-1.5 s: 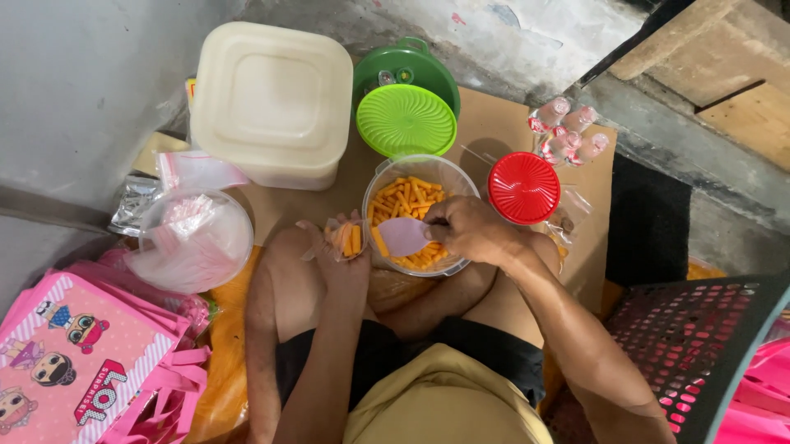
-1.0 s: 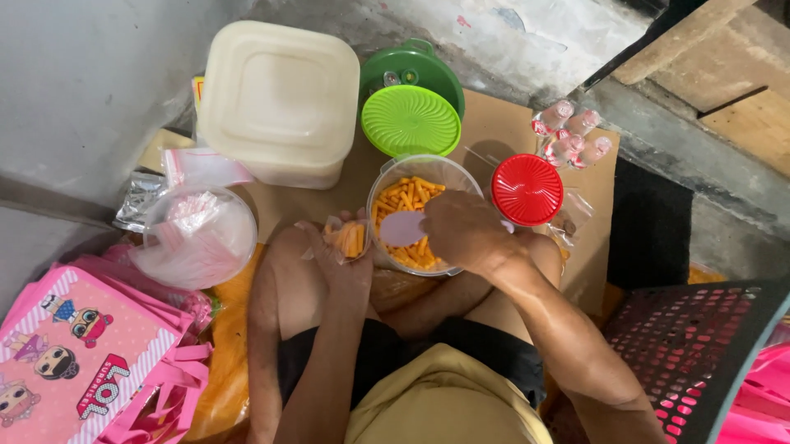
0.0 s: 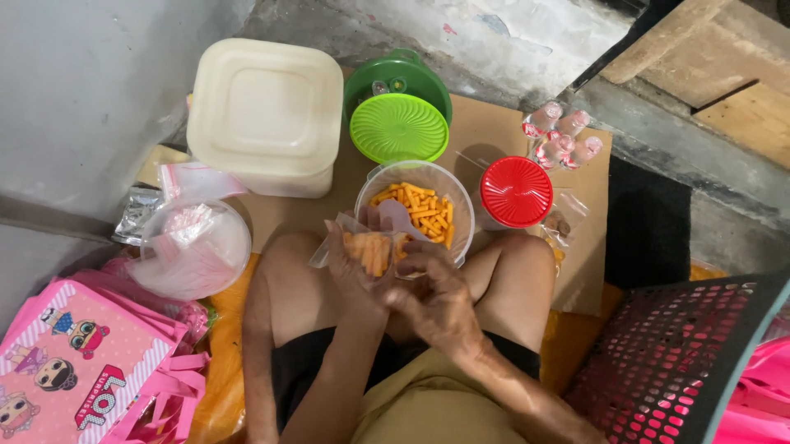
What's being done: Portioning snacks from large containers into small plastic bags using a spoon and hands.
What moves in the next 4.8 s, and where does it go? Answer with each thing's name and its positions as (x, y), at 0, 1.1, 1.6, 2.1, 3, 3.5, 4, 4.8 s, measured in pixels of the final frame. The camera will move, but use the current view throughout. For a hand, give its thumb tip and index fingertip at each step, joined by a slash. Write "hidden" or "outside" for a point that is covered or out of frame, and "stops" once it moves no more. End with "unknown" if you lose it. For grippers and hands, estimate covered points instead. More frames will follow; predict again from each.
small clear bag of orange snack sticks: (363, 250) (449, 247) (449, 277) (436, 284) (438, 279) (445, 282) (455, 286) (457, 285)
left hand: (331, 228)/(356, 225) (439, 293)/(420, 235) (453, 314)/(444, 277) (438, 274)/(433, 259) (441, 282)/(423, 242) (445, 286)/(425, 239) (448, 299)/(438, 245) (426, 275)/(404, 257)
right hand: (380, 294)/(396, 270) (489, 231)/(493, 222) (468, 245)/(487, 228) (442, 273)/(458, 252) (450, 273)/(469, 263) (455, 275)/(476, 272) (458, 288)/(479, 289) (489, 273)/(515, 289)

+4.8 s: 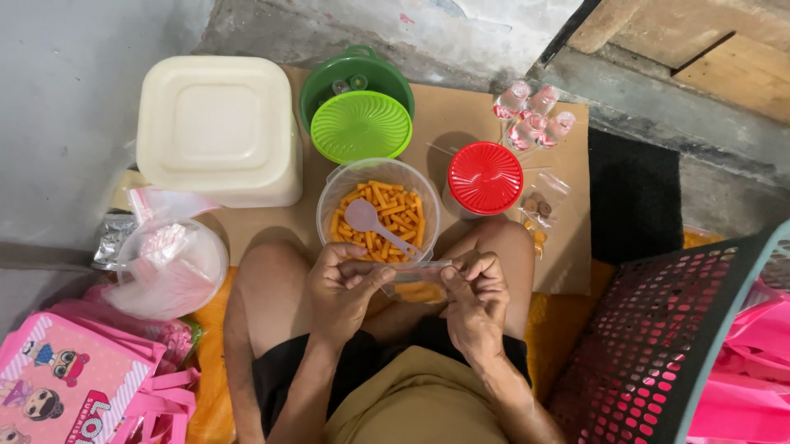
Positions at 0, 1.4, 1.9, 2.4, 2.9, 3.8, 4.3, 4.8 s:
lilac plastic spoon: (373, 224) (373, 224) (373, 224) (373, 224) (373, 224) (373, 224) (438, 224) (532, 195)
small clear bag of orange snack sticks: (413, 280) (402, 291) (421, 285) (419, 281) (476, 227) (569, 236) stops
lime green round lid: (360, 127) (360, 127) (360, 127) (360, 127) (360, 127) (360, 127) (360, 127) (354, 104)
left hand: (386, 271)/(364, 255) (391, 296)/(367, 283) (393, 292)/(370, 277) (396, 280)/(382, 273) (344, 245)/(325, 240) (321, 236)/(321, 237) (337, 135)/(340, 146) (341, 144)/(336, 145)
right hand: (447, 265)/(473, 279) (420, 293)/(422, 291) (455, 277)/(462, 268) (454, 267)/(455, 256) (505, 236)/(513, 236) (417, 223)/(423, 208) (470, 239)/(470, 237) (502, 239)/(511, 233)

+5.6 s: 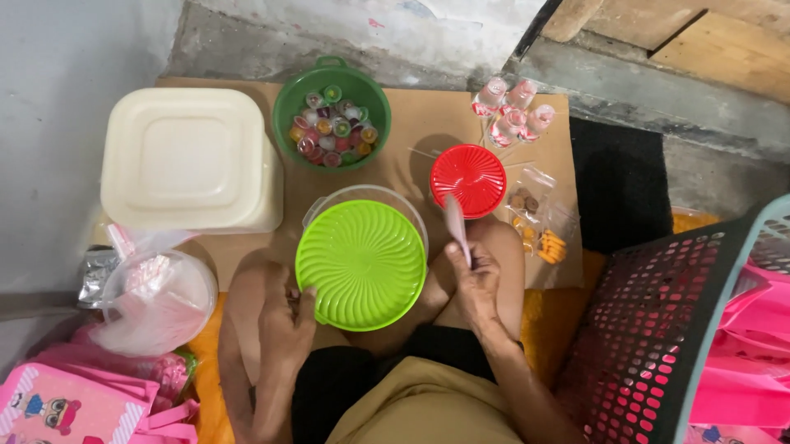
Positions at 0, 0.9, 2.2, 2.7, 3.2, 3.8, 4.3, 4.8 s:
lilac plastic spoon: (457, 227) (401, 198) (481, 75) (464, 90) stops
lime green round lid: (360, 264) (363, 248) (453, 84) (447, 80) stops
clear round tub of orange snack sticks: (368, 232) (365, 250) (437, 123) (430, 125) stops
cream square container of macaroni snacks: (195, 180) (195, 180) (195, 180) (195, 180) (186, 183) (332, 250) (352, 249) (357, 250)
translucent white square lid: (183, 158) (183, 158) (183, 158) (183, 158) (171, 165) (328, 239) (350, 242) (332, 201)
left hand: (310, 296)/(290, 271) (330, 269)/(304, 268) unknown
right hand: (452, 252)/(451, 252) (396, 232)/(411, 229) (485, 109)/(494, 103) (467, 150)/(504, 133) (401, 273)/(405, 255) (396, 230)/(411, 205) (402, 225)/(423, 194) (391, 136)/(402, 136)

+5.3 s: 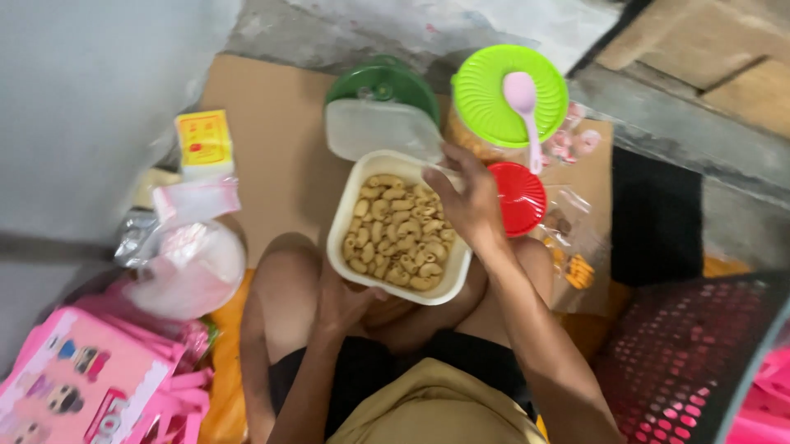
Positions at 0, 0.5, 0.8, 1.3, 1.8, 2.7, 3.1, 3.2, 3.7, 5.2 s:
lilac plastic spoon: (526, 109) (526, 109) (526, 109) (526, 109) (526, 109) (526, 109) (528, 108) (514, 116) (420, 183) (383, 218)
small clear bag for macaroni snacks: hidden hidden hidden hidden (166, 223) (345, 247) (350, 246) (347, 246) (306, 240) (305, 228)
left hand: (409, 294)/(354, 233) (395, 284)/(347, 224) (242, 249)/(242, 241) (195, 248)/(188, 232) (154, 220)/(155, 216) (363, 272)/(342, 260) (365, 252)/(352, 262) (361, 249)/(350, 258) (329, 242)/(314, 248) (322, 227)/(317, 224)
right hand: (428, 170)/(444, 150) (434, 203)/(452, 172) (436, 203)/(452, 174) (440, 201)/(453, 172) (440, 202)/(454, 174) (407, 229)/(407, 214) (530, 137)/(535, 127) (537, 138)/(537, 124) (456, 201)/(442, 192) (416, 235)/(406, 215)

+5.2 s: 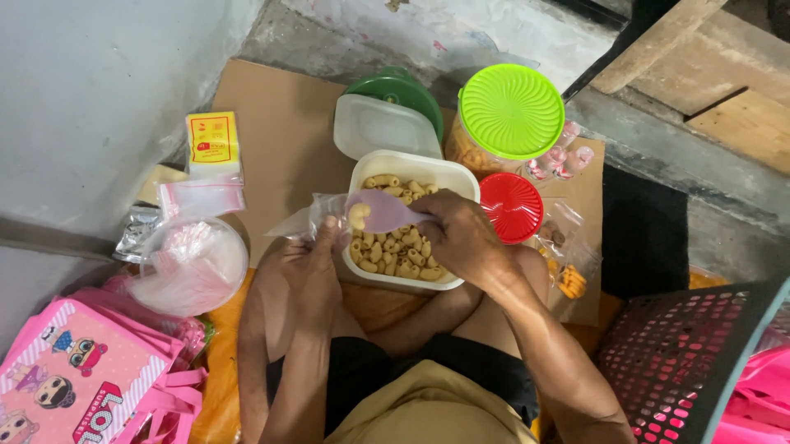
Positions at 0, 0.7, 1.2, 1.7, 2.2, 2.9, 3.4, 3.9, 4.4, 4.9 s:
lilac plastic spoon: (389, 212) (363, 246) (361, 241) (358, 265) (378, 249) (391, 209) (385, 219) (387, 226) (388, 245) (394, 223)
small clear bag for macaroni snacks: (315, 220) (333, 234) (331, 221) (357, 267) (340, 249) (308, 253) (320, 253) stops
left hand: (331, 218)/(326, 217) (282, 239)/(330, 208) (300, 241)/(339, 224) (274, 256)/(339, 217) (296, 223)/(328, 224) (246, 236)/(290, 230) (267, 237)/(304, 228) (265, 238)/(302, 227) (268, 238)/(305, 227) (270, 236)/(300, 239)
right hand: (422, 227)/(412, 209) (395, 239)/(398, 245) (405, 249)/(385, 230) (400, 262)/(378, 253) (431, 279)/(417, 245) (421, 212)/(409, 203) (412, 222)/(400, 212) (411, 231)/(404, 219) (411, 245)/(405, 234) (425, 233)/(417, 219)

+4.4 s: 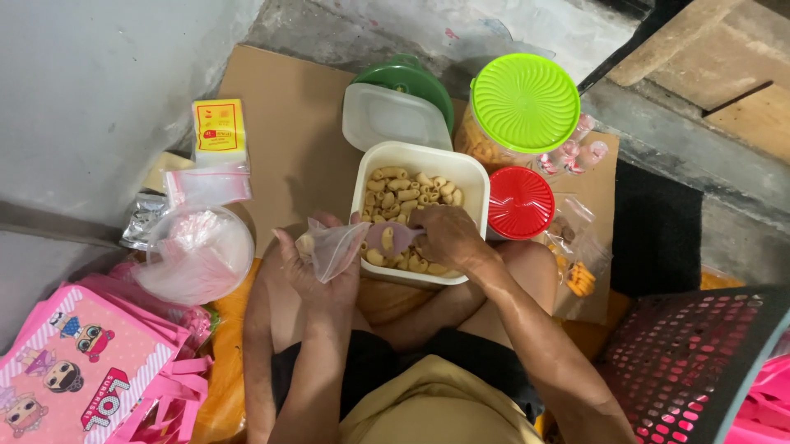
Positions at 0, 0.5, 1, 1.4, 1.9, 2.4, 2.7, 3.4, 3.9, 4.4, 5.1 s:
lilac plastic spoon: (395, 238) (402, 217) (365, 251) (359, 250) (397, 236) (390, 243) (385, 235) (408, 214) (389, 225) (388, 234) (407, 209)
small clear bag for macaroni snacks: (330, 247) (328, 244) (321, 251) (310, 241) (297, 245) stops
left hand: (273, 230)/(310, 219) (275, 228)/(306, 231) (262, 243)/(309, 222) (295, 224)/(329, 222) (273, 227)/(304, 232) (272, 229)/(306, 233) (274, 229)/(308, 227) (259, 233)/(302, 228) stops
right hand: (418, 238)/(412, 227) (433, 227)/(426, 213) (393, 244)/(398, 244) (394, 254)/(396, 247) (423, 235)/(413, 223) (425, 246)/(415, 237) (418, 240)/(412, 227) (436, 220)/(433, 209) (413, 227)/(410, 221) (421, 238)/(414, 226) (429, 208)/(424, 200)

